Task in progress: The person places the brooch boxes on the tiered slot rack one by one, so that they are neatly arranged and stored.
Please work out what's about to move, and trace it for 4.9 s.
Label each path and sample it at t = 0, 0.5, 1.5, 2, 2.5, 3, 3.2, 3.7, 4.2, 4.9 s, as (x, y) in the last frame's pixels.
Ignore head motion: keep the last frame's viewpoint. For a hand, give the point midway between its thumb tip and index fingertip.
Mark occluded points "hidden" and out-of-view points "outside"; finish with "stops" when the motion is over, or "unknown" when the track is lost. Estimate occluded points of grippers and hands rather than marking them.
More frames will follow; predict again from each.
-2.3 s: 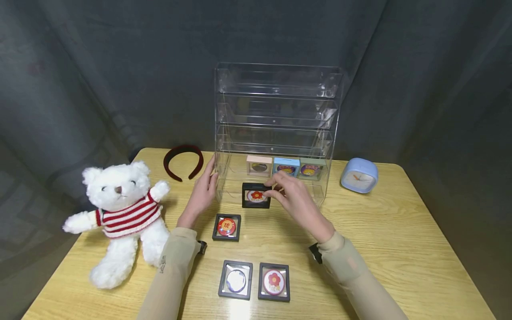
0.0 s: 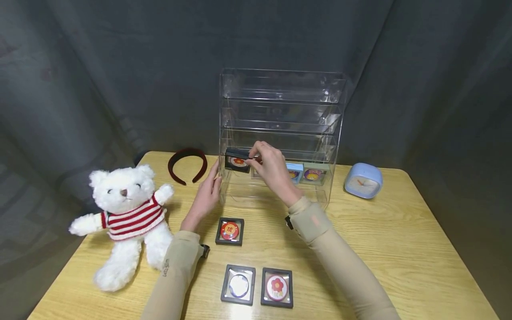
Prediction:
right hand: (250, 160) (248, 167) (249, 167) (259, 177) (274, 198) (286, 239) (285, 253) (282, 274) (282, 287) (286, 297)

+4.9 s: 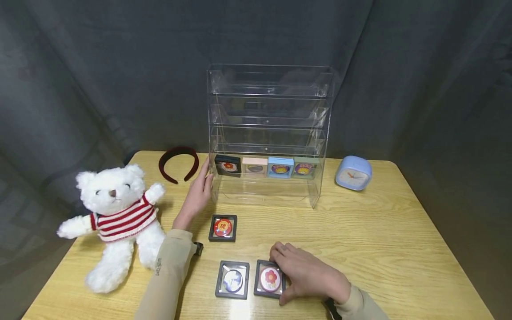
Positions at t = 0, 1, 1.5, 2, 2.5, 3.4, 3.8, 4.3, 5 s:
black brooch box with red flower: (270, 279) (270, 258) (281, 231) (291, 200) (300, 184) (303, 192) stops
right hand: (279, 290) (276, 252) (289, 227) (303, 196) (315, 182) (313, 188) (309, 188) (311, 189) (313, 189)

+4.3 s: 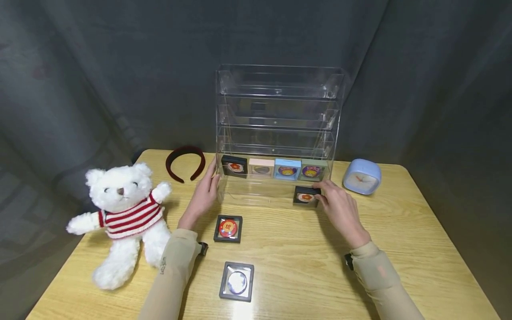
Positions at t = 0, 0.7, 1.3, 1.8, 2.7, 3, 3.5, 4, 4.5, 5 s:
black brooch box with dark blue badge: (237, 282) (237, 282) (237, 282) (237, 282) (237, 282) (236, 282) (237, 283) (237, 282) (239, 279) (254, 244)
right hand: (318, 192) (320, 191) (308, 197) (278, 218) (233, 280) (232, 288) (241, 290) (242, 290) (243, 271) (259, 239)

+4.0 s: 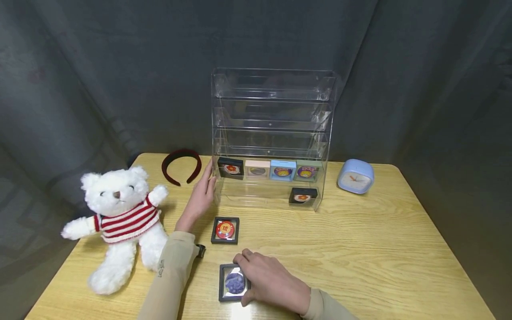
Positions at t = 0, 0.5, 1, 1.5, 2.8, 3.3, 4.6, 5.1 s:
black brooch box with dark blue badge: (235, 283) (237, 279) (251, 245) (268, 210) (279, 197) stops
right hand: (240, 290) (241, 271) (256, 239) (274, 208) (285, 194) (285, 191) (262, 203) (249, 216)

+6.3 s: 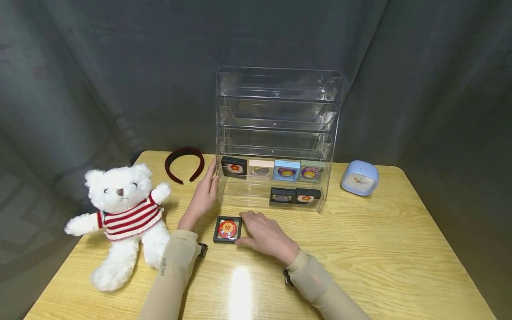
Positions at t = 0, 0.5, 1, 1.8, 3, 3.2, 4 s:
black brooch box with red and gold badge: (227, 229) (227, 230) (227, 231) (229, 232) (252, 194) stops
right hand: (239, 231) (237, 232) (237, 238) (238, 228) (259, 190) stops

